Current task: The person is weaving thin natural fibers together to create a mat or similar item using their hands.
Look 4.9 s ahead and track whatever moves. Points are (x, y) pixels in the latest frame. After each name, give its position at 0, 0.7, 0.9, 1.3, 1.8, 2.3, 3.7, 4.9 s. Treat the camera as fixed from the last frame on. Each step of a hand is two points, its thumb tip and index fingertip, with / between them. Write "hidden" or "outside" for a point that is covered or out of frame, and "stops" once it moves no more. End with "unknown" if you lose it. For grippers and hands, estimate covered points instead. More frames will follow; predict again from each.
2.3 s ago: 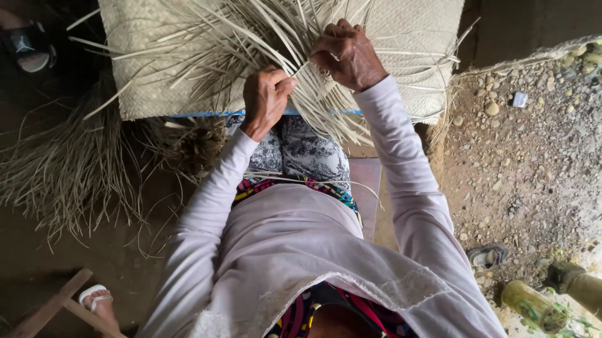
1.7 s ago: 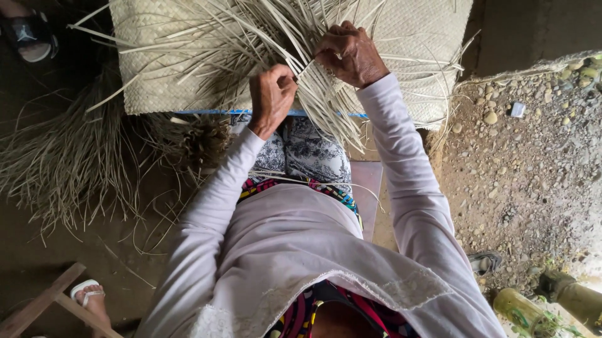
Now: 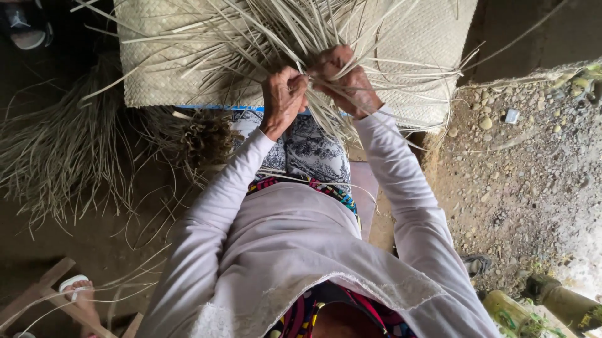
partly woven straw piece with loose fibers: (318, 80) (318, 84) (318, 84) (319, 82) (324, 85) (325, 85) (329, 89) (333, 88)
left hand: (302, 75)/(304, 83) (307, 79)/(307, 84) (299, 76)/(303, 83) (303, 83)/(300, 91) (313, 81)/(309, 82) (307, 78)/(312, 87) (314, 82)/(317, 88) unknown
right hand: (339, 78)/(327, 67) (359, 121)/(329, 67) (314, 94)/(307, 83) (309, 66)/(311, 64) (342, 62)/(322, 61) (357, 77)/(328, 71) (345, 71)/(341, 79) (370, 105)/(366, 103)

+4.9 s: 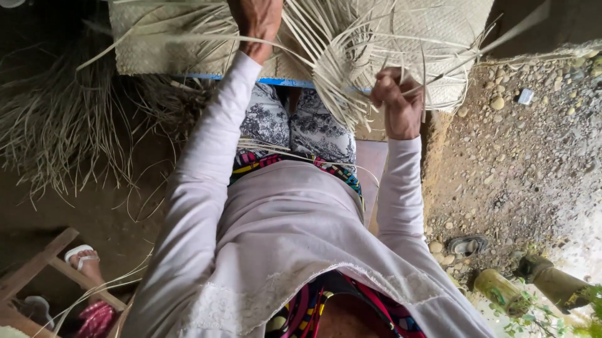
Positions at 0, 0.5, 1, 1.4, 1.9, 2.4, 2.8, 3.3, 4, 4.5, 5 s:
partly woven straw piece with loose fibers: (344, 58) (338, 58) (356, 67) stops
thin straw strands: (299, 155) (299, 155) (299, 155) (268, 153) (248, 146) (248, 147) (195, 127) (263, 162) (317, 160) (365, 106) (432, 163)
right hand: (384, 78)/(379, 76) (359, 73)/(360, 69) (449, 108)/(485, 117) (305, 156)/(300, 150) (290, 151)/(290, 147) (314, 130)/(313, 133) (330, 141)/(330, 144) (301, 147)/(302, 143) (310, 147)/(312, 149) (454, 95)/(441, 106) (381, 126)/(371, 109)

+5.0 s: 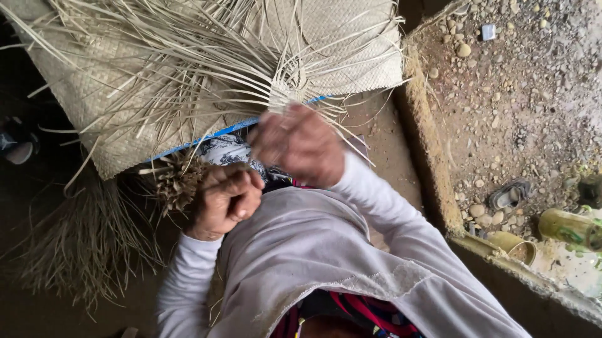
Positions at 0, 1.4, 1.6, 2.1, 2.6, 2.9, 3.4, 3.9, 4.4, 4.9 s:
thin straw strands: (252, 161) (198, 153) (251, 148) (266, 132) (268, 151) (269, 152) (288, 130) (269, 133) (251, 161) (269, 129)
left hand: (244, 180)/(261, 184) (77, 169)/(122, 152) (242, 142)/(260, 151) (254, 165)/(260, 171) (268, 151)/(261, 167) (268, 153)/(265, 167) (268, 173)/(274, 184) (240, 180)/(252, 187) (248, 167)/(262, 169) (152, 190)/(165, 188)
right hand: (302, 132)/(288, 122) (303, 95)/(301, 103) (256, 146)/(254, 145) (305, 84)/(306, 79) (268, 147)/(270, 139) (267, 146)/(273, 147) (329, 61)/(331, 75) (367, 60)/(358, 39) (246, 156)/(246, 152) (364, 60)/(362, 70)

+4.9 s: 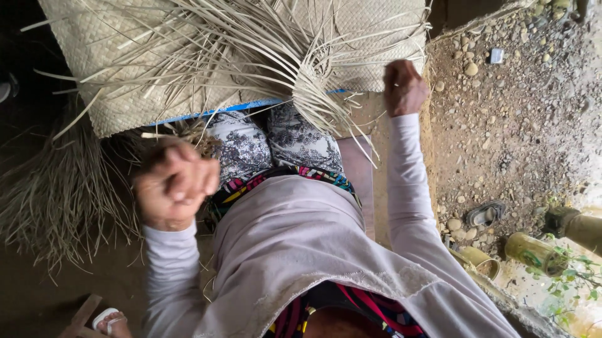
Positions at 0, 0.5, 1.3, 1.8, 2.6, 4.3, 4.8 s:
thin straw strands: (296, 115) (79, 174) (245, 95) (219, 92) (229, 137) (260, 83) (295, 85)
left hand: (174, 160)/(189, 161) outside (243, 102)/(258, 91) (231, 94)/(233, 87) (136, 55)/(152, 46) (176, 10)/(186, 55) (298, 86)/(286, 66)
right hand: (393, 61)/(387, 70) (425, 75)/(418, 79) (265, 127)/(260, 110) (250, 92)/(254, 95) (287, 176)/(291, 177) (302, 83)/(307, 88) (299, 79)/(300, 83)

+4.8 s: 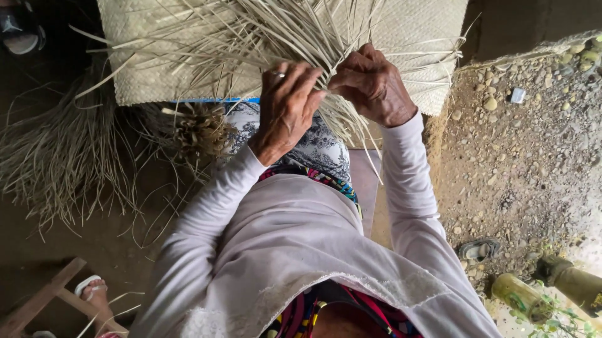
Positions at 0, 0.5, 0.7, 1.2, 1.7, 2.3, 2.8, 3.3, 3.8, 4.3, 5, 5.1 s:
partly woven straw piece with loose fibers: (334, 84) (332, 83) (329, 82) (327, 82) (324, 82) (321, 87) (322, 87) (319, 85) (316, 87) (321, 83) stops
left hand: (328, 90)/(320, 69) (312, 93)/(309, 94) (311, 94)/(310, 95) (306, 91)/(307, 95) (308, 86)/(308, 94) (306, 87)/(311, 92) (312, 86)/(311, 96) (314, 88)/(311, 94) (310, 87)/(309, 90) (308, 80)/(304, 94) (315, 81)/(315, 79) (318, 80)/(312, 84)
right hand: (329, 84)/(331, 88) (328, 61)/(337, 66) (325, 66)/(332, 69) (324, 64)/(327, 69) (438, 8)/(446, 6) (328, 81)/(319, 80) (510, 39)/(529, 8) (351, 88)/(331, 56) (313, 86)/(310, 86) (350, 67)/(327, 58) (318, 54)/(317, 61) (319, 55)/(316, 62)

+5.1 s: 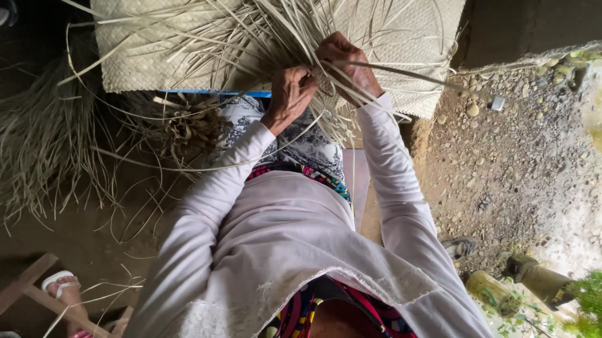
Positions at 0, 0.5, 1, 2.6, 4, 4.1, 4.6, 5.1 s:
partly woven straw piece with loose fibers: (325, 81) (329, 81) (328, 87) (340, 100) stops
single straw strand: hidden hidden hidden hidden (240, 127) (272, 127) (322, 108) (291, 118)
left hand: (316, 76)/(310, 79) (327, 85)/(315, 90) (321, 85)/(323, 87) (112, 29)/(107, 26) (176, 117)/(191, 132) (271, 160)/(272, 163) (183, 116)/(168, 97) (248, 104)/(269, 109)
right hand: (321, 50)/(317, 57) (323, 64)/(328, 64) (327, 85)/(328, 89) (408, 100)/(462, 102) (301, 149)/(277, 128) (300, 144)/(272, 131) (491, 108)/(481, 109) (316, 141)/(315, 143)

